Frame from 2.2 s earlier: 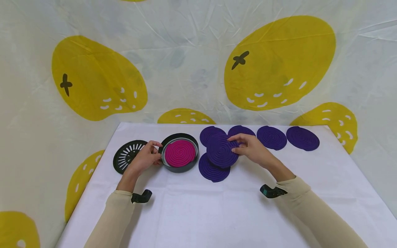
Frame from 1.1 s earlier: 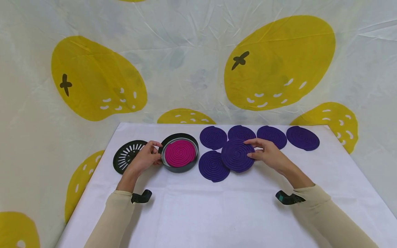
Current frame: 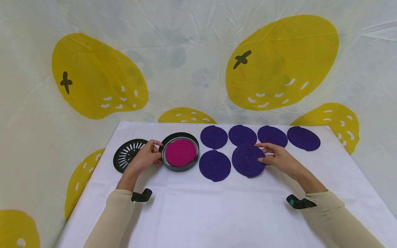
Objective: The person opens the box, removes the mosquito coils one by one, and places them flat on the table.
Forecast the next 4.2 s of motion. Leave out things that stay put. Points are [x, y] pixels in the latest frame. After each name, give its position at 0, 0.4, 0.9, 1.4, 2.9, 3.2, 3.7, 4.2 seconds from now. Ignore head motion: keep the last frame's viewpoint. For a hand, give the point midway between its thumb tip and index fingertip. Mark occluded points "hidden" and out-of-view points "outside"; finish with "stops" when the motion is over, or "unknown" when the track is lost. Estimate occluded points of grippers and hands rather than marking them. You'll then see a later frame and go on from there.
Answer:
right hand: [262, 153] [262, 155] [261, 157] [263, 157] [256, 151] [250, 148] [240, 147] [230, 147]

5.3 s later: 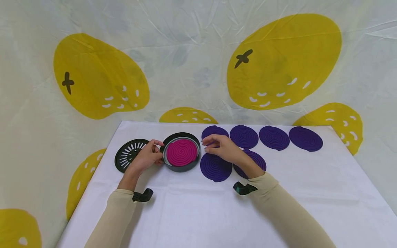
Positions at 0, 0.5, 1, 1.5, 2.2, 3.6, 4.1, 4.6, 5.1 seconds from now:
pink mosquito coil: [182, 152] [182, 152] [182, 152] [181, 153] [178, 153] [180, 152] [183, 149] [185, 145] [188, 145]
right hand: [208, 147] [199, 146] [190, 147] [183, 148] [181, 147] [188, 146] [191, 143] [194, 141] [197, 141]

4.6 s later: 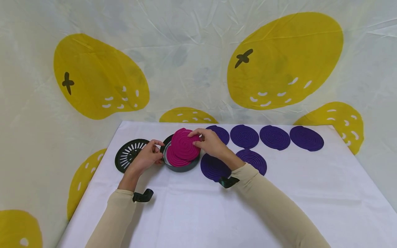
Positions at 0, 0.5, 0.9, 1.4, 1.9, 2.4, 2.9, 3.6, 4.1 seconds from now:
pink mosquito coil: [185, 145] [188, 145] [191, 147] [198, 146] [209, 147] [218, 148] [227, 148] [241, 149] [249, 151]
right hand: [194, 141] [197, 141] [200, 142] [208, 142] [218, 142] [228, 143] [237, 144] [252, 146] [261, 147]

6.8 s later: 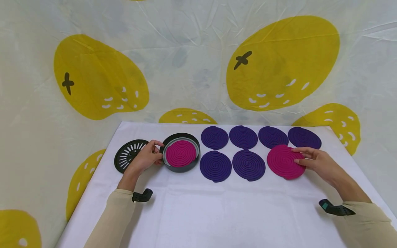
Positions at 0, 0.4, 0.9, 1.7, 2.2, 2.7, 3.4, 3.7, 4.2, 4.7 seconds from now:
right hand: [299, 157] [299, 157] [300, 159] [289, 148] [277, 145] [264, 144] [247, 144] [240, 144] [230, 144] [223, 143]

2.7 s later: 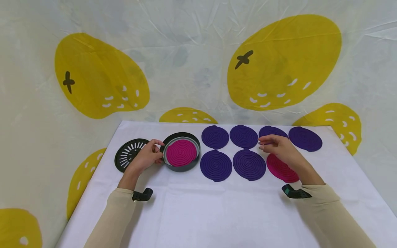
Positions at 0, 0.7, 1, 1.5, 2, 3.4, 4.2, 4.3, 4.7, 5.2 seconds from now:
right hand: [265, 144] [247, 144] [240, 143] [231, 144] [224, 143] [194, 142] [185, 144] stops

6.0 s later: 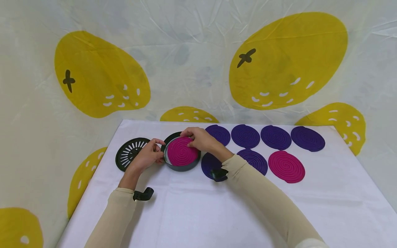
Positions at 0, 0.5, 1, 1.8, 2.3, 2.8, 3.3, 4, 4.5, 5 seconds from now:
pink mosquito coil: [183, 151] [184, 150] [185, 148] [189, 145] [198, 142] [208, 141] [218, 141] [234, 142] [246, 145] [260, 146]
right hand: [187, 141] [189, 140] [191, 139] [198, 137] [208, 135] [219, 135] [230, 135] [248, 137] [261, 139] [275, 141]

